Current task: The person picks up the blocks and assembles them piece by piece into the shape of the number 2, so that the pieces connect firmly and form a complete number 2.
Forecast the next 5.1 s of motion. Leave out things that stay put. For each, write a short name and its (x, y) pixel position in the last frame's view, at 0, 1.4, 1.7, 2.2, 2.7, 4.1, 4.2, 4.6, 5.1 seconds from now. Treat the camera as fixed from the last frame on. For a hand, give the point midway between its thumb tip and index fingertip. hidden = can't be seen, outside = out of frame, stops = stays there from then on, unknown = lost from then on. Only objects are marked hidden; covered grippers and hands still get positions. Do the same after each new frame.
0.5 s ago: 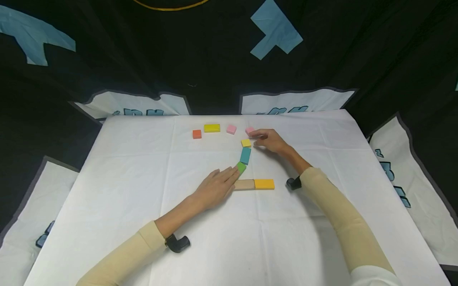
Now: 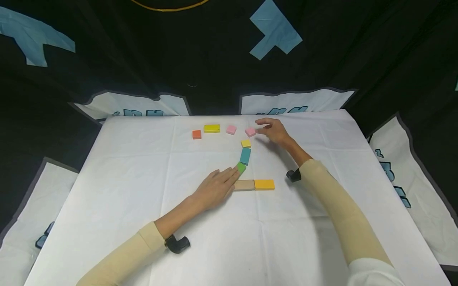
right hand: (250, 127) (244, 132) (245, 132) (244, 132) (242, 132) (238, 133) stops

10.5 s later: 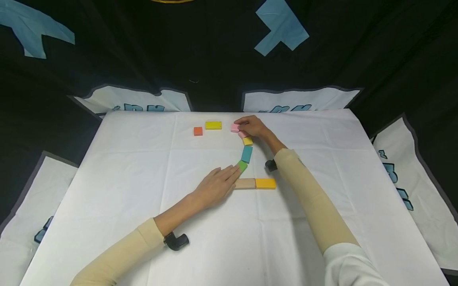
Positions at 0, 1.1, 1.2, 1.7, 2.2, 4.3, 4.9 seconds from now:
right hand: (231, 126) (232, 126) (232, 126) (232, 126) (232, 126) (233, 136) (233, 136)

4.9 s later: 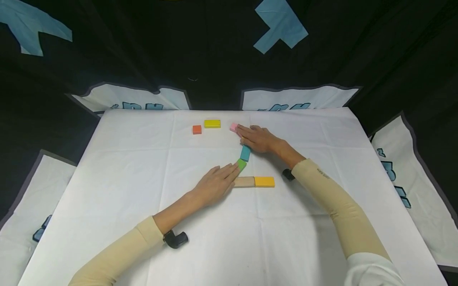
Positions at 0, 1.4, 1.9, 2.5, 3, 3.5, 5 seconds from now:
left hand: (232, 176) (233, 175) (218, 147) (194, 122) (196, 121) (201, 122) (209, 124)

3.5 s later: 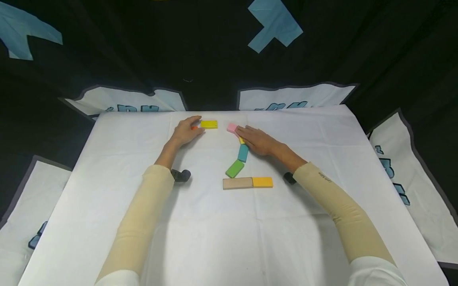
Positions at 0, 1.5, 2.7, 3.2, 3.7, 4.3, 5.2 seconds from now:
long lemon-yellow block: (209, 125) (212, 125) (218, 126) stops
left hand: (197, 123) (206, 125) (211, 126) (211, 126) (211, 124) (197, 126) (190, 129)

